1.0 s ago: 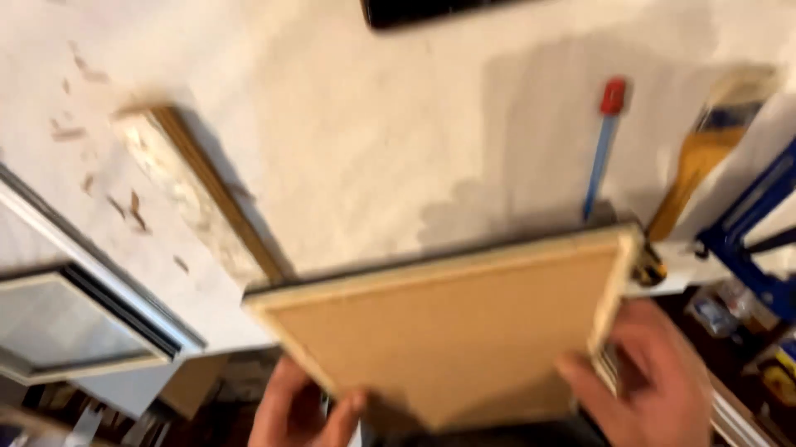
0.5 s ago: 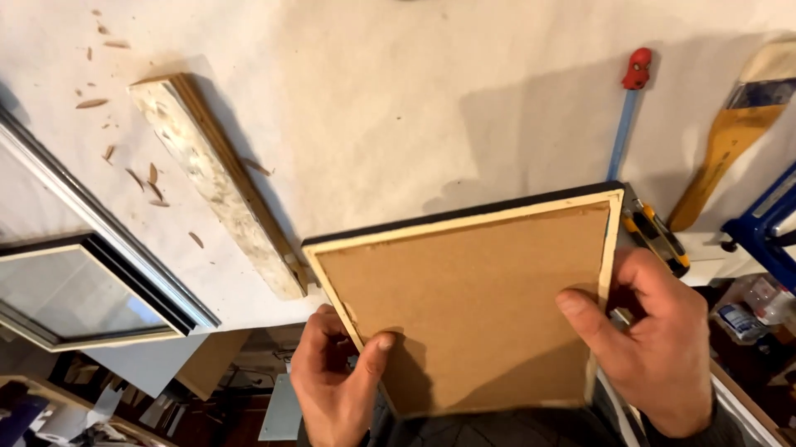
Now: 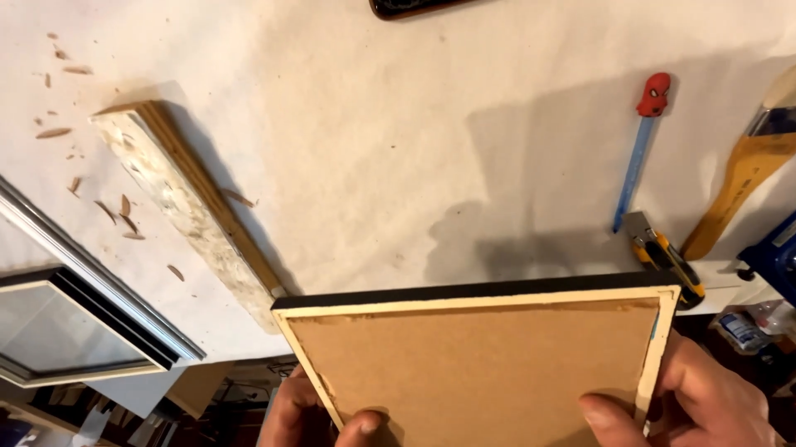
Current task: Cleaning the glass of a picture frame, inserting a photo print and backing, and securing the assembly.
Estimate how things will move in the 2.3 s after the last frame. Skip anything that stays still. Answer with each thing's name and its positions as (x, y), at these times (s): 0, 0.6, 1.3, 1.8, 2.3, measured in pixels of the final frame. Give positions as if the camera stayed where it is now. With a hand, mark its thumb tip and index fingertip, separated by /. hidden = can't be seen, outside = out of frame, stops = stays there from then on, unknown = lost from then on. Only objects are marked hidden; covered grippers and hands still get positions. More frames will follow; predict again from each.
black picture frame with brown backing: (483, 387) (461, 382) outside outside outside
left hand: (371, 400)/(345, 394) (362, 390)/(336, 388) outside outside outside
right hand: (595, 386)/(614, 338) (565, 369)/(595, 343) outside outside outside

